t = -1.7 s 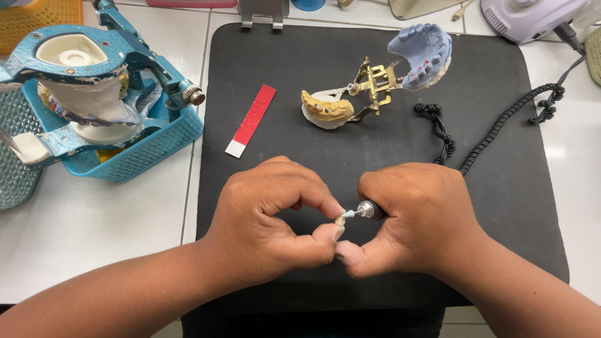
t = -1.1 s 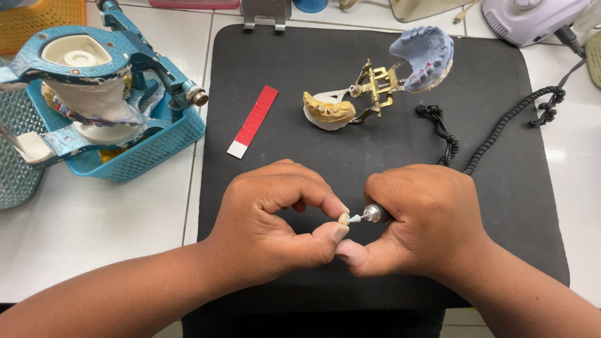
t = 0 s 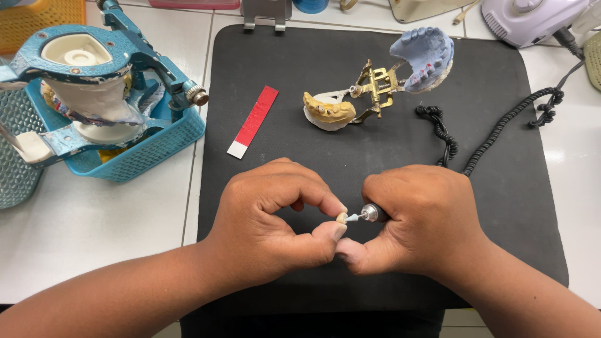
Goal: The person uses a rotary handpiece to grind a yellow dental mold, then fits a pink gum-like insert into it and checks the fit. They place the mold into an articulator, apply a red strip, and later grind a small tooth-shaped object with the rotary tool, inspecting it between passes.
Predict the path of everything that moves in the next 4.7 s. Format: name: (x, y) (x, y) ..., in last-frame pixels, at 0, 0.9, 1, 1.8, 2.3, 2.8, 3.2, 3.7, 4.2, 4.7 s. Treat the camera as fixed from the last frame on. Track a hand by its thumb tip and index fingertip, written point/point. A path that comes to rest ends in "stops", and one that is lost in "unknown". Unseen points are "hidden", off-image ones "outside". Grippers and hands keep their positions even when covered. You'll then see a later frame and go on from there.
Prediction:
black rotary handpiece: (375, 213) (378, 212) (376, 214) (374, 211) (378, 198) (415, 144) (412, 161) (416, 163) stops
small tooth-shaped dental crown: (342, 218) (342, 218) (343, 218) (341, 217) (337, 209) (304, 112) (330, 92) (325, 99) (321, 103) hidden
left hand: (337, 233)/(330, 217) (338, 230)/(331, 215) (337, 228)/(332, 214) (336, 225)/(334, 210) (330, 217)/(326, 203) (304, 122)/(299, 112) (323, 105)/(322, 91) (320, 108)/(321, 96) (316, 113)/(318, 97) (311, 118)/(322, 98)
right hand: (330, 247)/(396, 215) (335, 244)/(388, 213) (335, 244)/(387, 213) (337, 243)/(384, 212) (337, 232)/(381, 200) (387, 149)/(396, 140) (393, 171)/(403, 147) (392, 176)/(405, 155) (391, 177)/(408, 161) (392, 178)/(403, 159)

